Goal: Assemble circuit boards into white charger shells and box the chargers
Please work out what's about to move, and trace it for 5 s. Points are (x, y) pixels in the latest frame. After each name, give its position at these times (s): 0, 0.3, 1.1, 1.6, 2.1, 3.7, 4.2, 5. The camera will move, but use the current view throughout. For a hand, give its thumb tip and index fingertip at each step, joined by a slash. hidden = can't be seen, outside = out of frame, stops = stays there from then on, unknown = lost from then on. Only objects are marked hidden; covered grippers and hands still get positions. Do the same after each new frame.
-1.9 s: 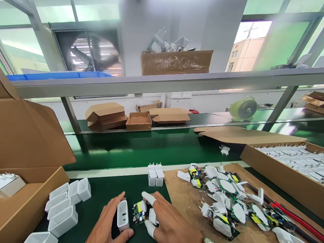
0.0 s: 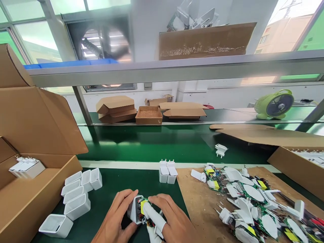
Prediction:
white charger shell: (135, 210) (135, 210) (135, 211) (135, 211) (135, 211) hidden hidden (144, 215)
right hand: (163, 224)/(155, 229) (166, 227)/(156, 232) (165, 228)/(147, 217) (167, 231)/(151, 222) (163, 226)/(146, 215) unknown

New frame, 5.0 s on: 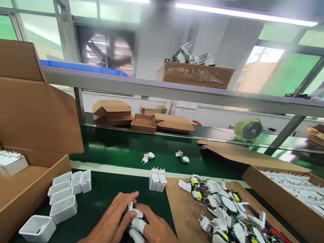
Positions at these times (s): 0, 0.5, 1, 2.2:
circuit board with white plug cap: (135, 211) (131, 212) (130, 211) (136, 203)
left hand: (132, 210)/(139, 194) (116, 197)/(120, 181) (125, 215)/(131, 203) (128, 224)/(135, 200)
right hand: (139, 232)/(131, 221) (144, 239)/(131, 232) (142, 232)/(130, 216) (137, 222)/(133, 211)

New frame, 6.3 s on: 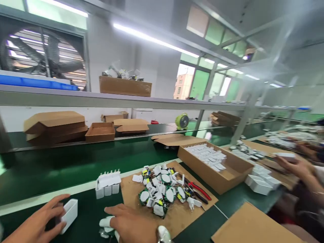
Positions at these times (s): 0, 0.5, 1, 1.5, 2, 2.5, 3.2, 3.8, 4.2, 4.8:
white charger shell: hidden hidden (74, 231) (75, 227) (75, 225) (75, 223) (76, 220) stops
circuit board with white plug cap: (107, 233) (102, 226) (98, 219) (94, 222) (95, 220) (97, 202) (88, 214) (89, 218) (89, 218) (87, 215)

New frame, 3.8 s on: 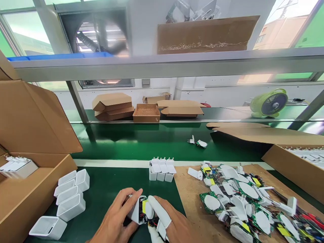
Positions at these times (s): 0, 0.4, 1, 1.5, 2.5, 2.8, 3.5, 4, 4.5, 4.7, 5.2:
white charger shell: (136, 209) (136, 209) (136, 209) (137, 211) (139, 213) (146, 217) (148, 214) (149, 212) (143, 210) (144, 206) (146, 208)
circuit board with white plug cap: (146, 209) (146, 209) (145, 209) (146, 210) (147, 214) (140, 209) (141, 209) (147, 199) (145, 199) (147, 195) (146, 196)
circuit board with white plug cap: (198, 142) (198, 142) (198, 142) (198, 142) (198, 142) (198, 142) (198, 142) (198, 142) (198, 142) (198, 142) (143, 143)
left hand: (132, 212)/(141, 190) (132, 213)/(141, 191) (132, 212)/(143, 191) (135, 215)/(145, 192) (138, 220)/(146, 194) (137, 217)/(142, 192) (139, 202)/(134, 204) (151, 192)/(140, 200) (121, 172)/(128, 179) (137, 158)/(138, 158) (153, 144)/(150, 139)
right hand: (167, 236)/(147, 200) (167, 237)/(149, 200) (164, 228)/(148, 199) (162, 229)/(146, 199) (154, 233)/(144, 204) (156, 223)/(142, 204) (165, 230)/(149, 214) (167, 227)/(156, 224) (155, 218)/(141, 210) (157, 215)/(143, 206) unknown

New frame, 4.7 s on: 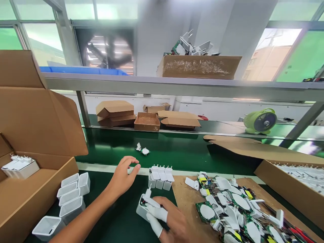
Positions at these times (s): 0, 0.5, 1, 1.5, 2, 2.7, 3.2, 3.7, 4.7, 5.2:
white charger shell: (144, 209) (146, 212) (148, 214) (150, 217) (146, 218) (145, 221) (146, 218) (148, 220) (146, 185) (146, 185)
circuit board with white plug cap: (147, 199) (146, 201) (145, 203) (143, 204) (149, 195) (147, 208) (144, 207) (147, 208) (148, 176) (148, 176)
white charger shell: (72, 209) (72, 209) (72, 209) (72, 209) (72, 209) (72, 209) (72, 209) (72, 209) (72, 209) (117, 218)
circuit board with white plug cap: (143, 150) (141, 150) (206, 194) (196, 189) stops
left hand: (138, 164)/(139, 164) (152, 152)/(150, 147) (225, 216)/(232, 198) (142, 205)/(146, 200) (147, 236)/(143, 195) (141, 227)/(146, 202) (141, 226)/(146, 214) unknown

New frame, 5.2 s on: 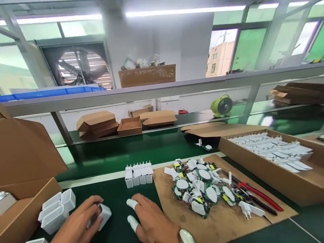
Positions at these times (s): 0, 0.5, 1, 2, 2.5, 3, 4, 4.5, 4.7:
white charger shell: (101, 216) (118, 212) (109, 206) hidden hidden (116, 216) (115, 205) (113, 209) (113, 210)
circuit board with white plug cap: hidden (192, 181) (143, 217) (139, 218) (139, 218) (139, 218) (136, 198) (129, 207) (127, 212)
circuit board with white plug cap: (205, 146) (205, 146) (205, 146) (188, 151) (206, 154) hidden hidden hidden hidden
left hand: (99, 212)/(97, 220) (122, 223)/(125, 210) (112, 213)/(110, 218) unknown
right hand: (135, 217)/(129, 207) (188, 179)/(180, 174) (134, 210)/(129, 202) (172, 154)/(173, 150) (192, 154)/(191, 148) (165, 192)/(164, 184) (137, 199)/(127, 186) (135, 210)/(123, 188) (136, 215)/(118, 194)

